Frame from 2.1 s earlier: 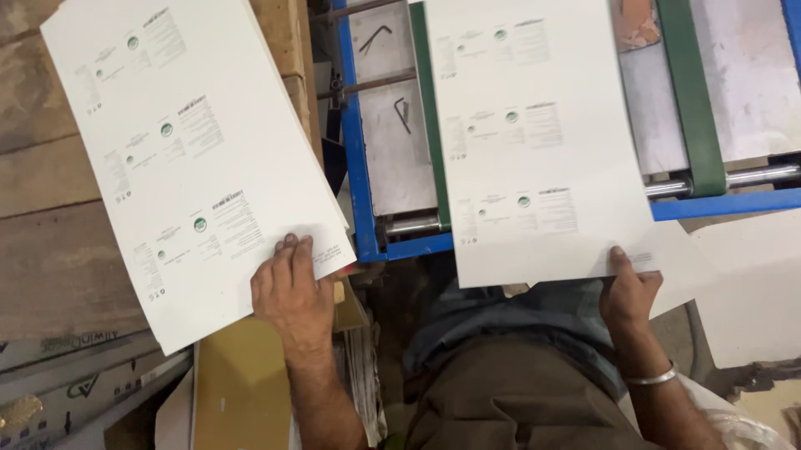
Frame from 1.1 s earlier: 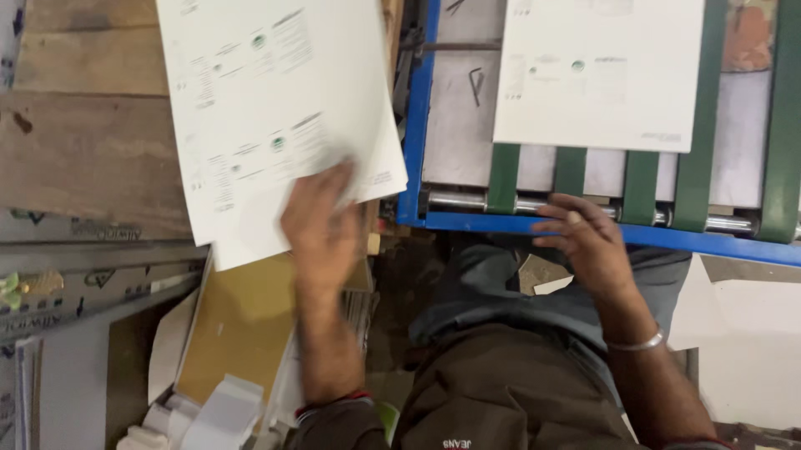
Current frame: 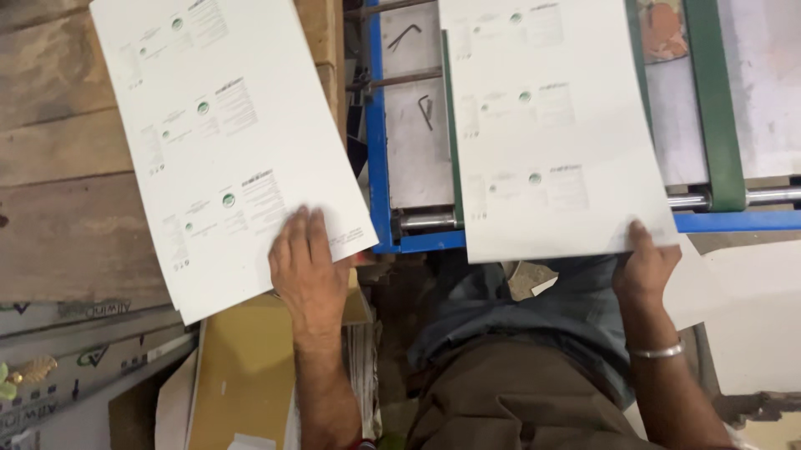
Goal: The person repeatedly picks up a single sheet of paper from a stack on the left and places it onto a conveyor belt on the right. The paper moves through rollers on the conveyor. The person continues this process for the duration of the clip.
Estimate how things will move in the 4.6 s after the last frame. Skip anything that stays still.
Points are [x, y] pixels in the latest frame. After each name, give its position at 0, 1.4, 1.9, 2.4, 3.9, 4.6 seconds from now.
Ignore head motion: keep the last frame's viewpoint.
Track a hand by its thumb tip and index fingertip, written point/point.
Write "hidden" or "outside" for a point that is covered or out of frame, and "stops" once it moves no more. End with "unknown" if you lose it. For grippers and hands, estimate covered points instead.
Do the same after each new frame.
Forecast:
white printed paper sheet: [553, 106] [634, 13] [634, 13] hidden hidden hidden
white printed paper sheet: [229, 119] [314, 125] [518, 70] [551, 117] [531, 22] [531, 22]
white printed paper sheet: hidden [215, 115] [215, 115] [215, 115] [342, 122] [560, 94]
left hand: [345, 241]/[320, 214] [440, 262]/[421, 218] [345, 240]/[320, 202] [343, 237]/[315, 217] [482, 271]/[456, 227] [345, 239]/[330, 209]
right hand: [636, 223]/[640, 207] [485, 250]/[463, 226] [626, 168]/[635, 151] [632, 238]/[631, 228] [499, 221]/[492, 207] [647, 208]/[652, 192]

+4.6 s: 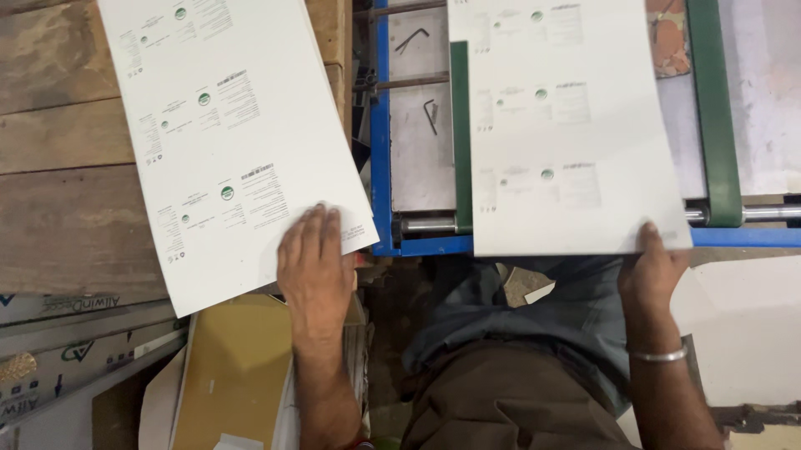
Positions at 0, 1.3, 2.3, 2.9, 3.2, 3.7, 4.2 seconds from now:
white printed paper sheet: [569, 106] [543, 40] [543, 40] hidden hidden hidden hidden
white printed paper sheet: [232, 112] [236, 118] [571, 89] [560, 92] [566, 61] [646, 25] [646, 25]
white printed paper sheet: hidden hidden [236, 117] [236, 117] [236, 117] [269, 120] [499, 90]
left hand: [347, 241]/[334, 210] [302, 240]/[300, 215] [340, 239]/[330, 216] [343, 239]/[322, 219] [342, 252]/[324, 223] [377, 255]/[357, 216] [371, 241]/[343, 207]
right hand: [649, 224]/[655, 208] [555, 220]/[540, 208] [655, 202]/[661, 185] [631, 209]/[639, 203] [601, 191]/[590, 188] [515, 241]/[496, 221] [610, 185]/[617, 167]

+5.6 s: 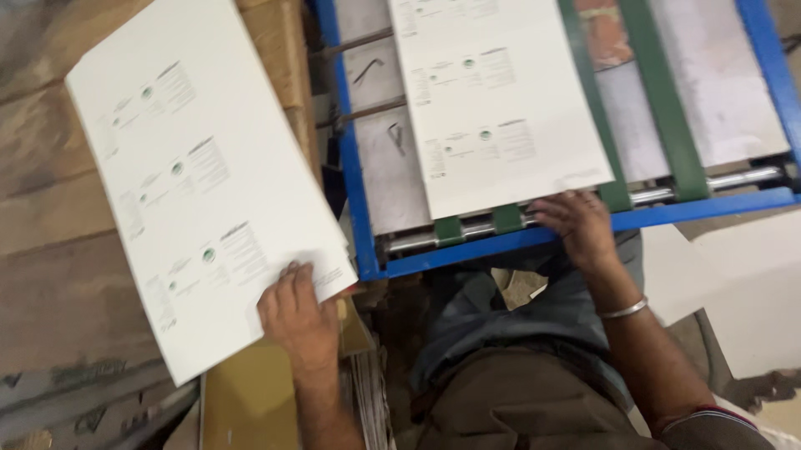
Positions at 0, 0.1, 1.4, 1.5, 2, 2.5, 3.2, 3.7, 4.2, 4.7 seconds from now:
white printed paper sheet: [204, 175] [204, 175] [529, 101] [527, 117] [494, 122] [466, 50] [466, 50] [466, 50] [466, 50] hidden
white printed paper sheet: hidden hidden [205, 175] [205, 175] [205, 175] [207, 186] [438, 88] [493, 130] [481, 123] [446, 58]
left hand: [328, 289]/[306, 266] [322, 300]/[305, 270] [326, 271]/[320, 247] [327, 271]/[317, 248] [327, 273]/[314, 259] [317, 290]/[303, 261] [356, 270]/[327, 242] [325, 269]/[306, 250] [323, 278]/[309, 253] [326, 281]/[310, 254]
right hand: [569, 190]/[560, 187] [559, 203]/[548, 196] [615, 197]/[624, 179] [607, 219]/[611, 204] [577, 211]/[576, 207] [532, 206]/[525, 201] [561, 173]/[564, 160] [594, 230]/[596, 219] [585, 221]/[585, 213] [555, 191]/[545, 188]

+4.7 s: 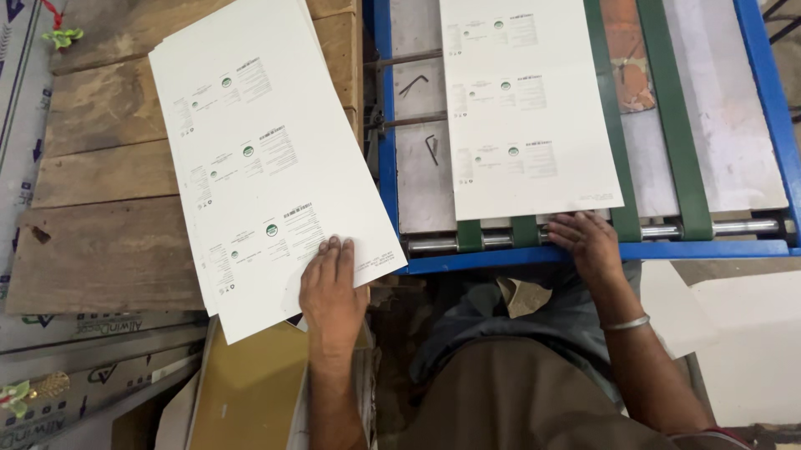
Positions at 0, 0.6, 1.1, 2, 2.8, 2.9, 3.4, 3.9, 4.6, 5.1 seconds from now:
white printed paper sheet: [272, 159] [384, 137] [547, 97] [532, 122] [526, 62] [526, 62] [526, 62] [526, 62] hidden hidden
white printed paper sheet: hidden [238, 160] [238, 160] [238, 160] [358, 148] [386, 137] [558, 100] [551, 155] [537, 82] [537, 82]
white printed paper sheet: hidden hidden hidden hidden [223, 170] [223, 170] [223, 170] [223, 170] [275, 145] [383, 132]
left hand: [357, 271]/[346, 243] [465, 274]/[438, 231] [352, 257]/[347, 231] [355, 252]/[343, 240] [444, 270]/[432, 233] [475, 271]/[457, 234] [355, 252]/[350, 230] [346, 246]/[348, 234] [355, 262]/[348, 240] [487, 270]/[472, 234]
right hand: [580, 213]/[570, 210] [510, 225]/[500, 219] [627, 189]/[637, 180] [605, 218]/[607, 214] [488, 256]/[469, 239] [492, 239]/[478, 226] [628, 197]/[637, 185] [614, 271]/[616, 261] [584, 214]/[571, 212] [495, 233]/[483, 222]

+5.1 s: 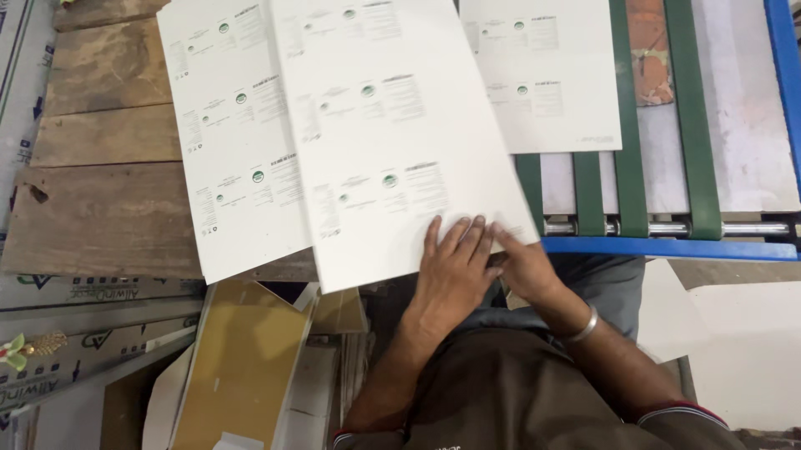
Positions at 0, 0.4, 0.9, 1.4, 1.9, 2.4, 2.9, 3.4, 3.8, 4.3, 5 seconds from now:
white printed paper sheet: [394, 110] [555, 99] [560, 154] [559, 121] [566, 47] [566, 47] [566, 47] [566, 47] [566, 47] hidden hidden
white printed paper sheet: [234, 131] [234, 131] [234, 131] [234, 131] [234, 131] [320, 98] [459, 109] [564, 148] [550, 126] [547, 68] [560, 33]
white printed paper sheet: hidden hidden hidden hidden hidden hidden [277, 115] [277, 115] [277, 115] [277, 115] [375, 119]
left hand: [489, 263]/[476, 226] [364, 224]/[354, 201] [351, 229]/[356, 214] [353, 233]/[356, 218] [362, 244]/[344, 216] [342, 240]/[339, 206] [447, 251]/[424, 217] [355, 234]/[352, 212] [354, 239]/[352, 218] [358, 249]/[352, 221] [501, 267]/[482, 224]
right hand: [500, 227]/[488, 215] [630, 201]/[642, 188] [617, 280]/[620, 270] [608, 234]/[614, 228] [582, 227]/[571, 219] [528, 233]/[514, 223] [571, 210]/[571, 199] [639, 262]/[642, 253] [623, 228]/[628, 218] [618, 165]/[607, 165] [502, 239]/[482, 230]

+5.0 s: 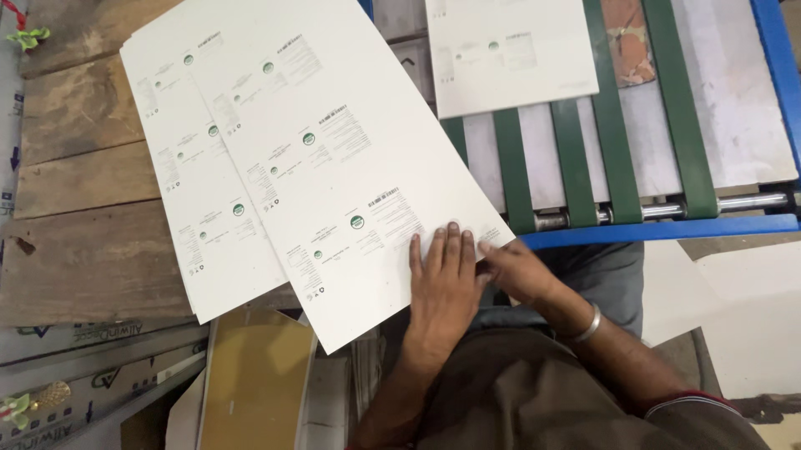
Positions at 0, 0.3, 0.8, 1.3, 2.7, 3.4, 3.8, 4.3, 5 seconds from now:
white printed paper sheet: [340, 148] [419, 130] [525, 133] [516, 91] [426, 43] [426, 43] hidden hidden hidden
white printed paper sheet: [194, 169] [194, 169] [194, 169] [194, 169] [542, 99] [518, 121] [509, 79] [503, 45] hidden
white printed paper sheet: hidden hidden hidden hidden [236, 147] [236, 147] [236, 147] [244, 151] [502, 96]
left hand: [487, 274]/[463, 234] [406, 266]/[375, 235] [344, 249]/[332, 233] [340, 251]/[332, 235] [339, 251]/[319, 225] [335, 258]/[327, 237] [338, 263]/[328, 239] [323, 262]/[313, 235] [339, 246]/[325, 218]
right hand: [487, 244]/[467, 237] [567, 202]/[559, 193] [624, 246]/[631, 229] [613, 189]/[620, 172] [624, 204]/[632, 188] [590, 223]/[592, 213] [563, 192]/[555, 189] [519, 230]/[505, 221] [603, 184]/[610, 169]

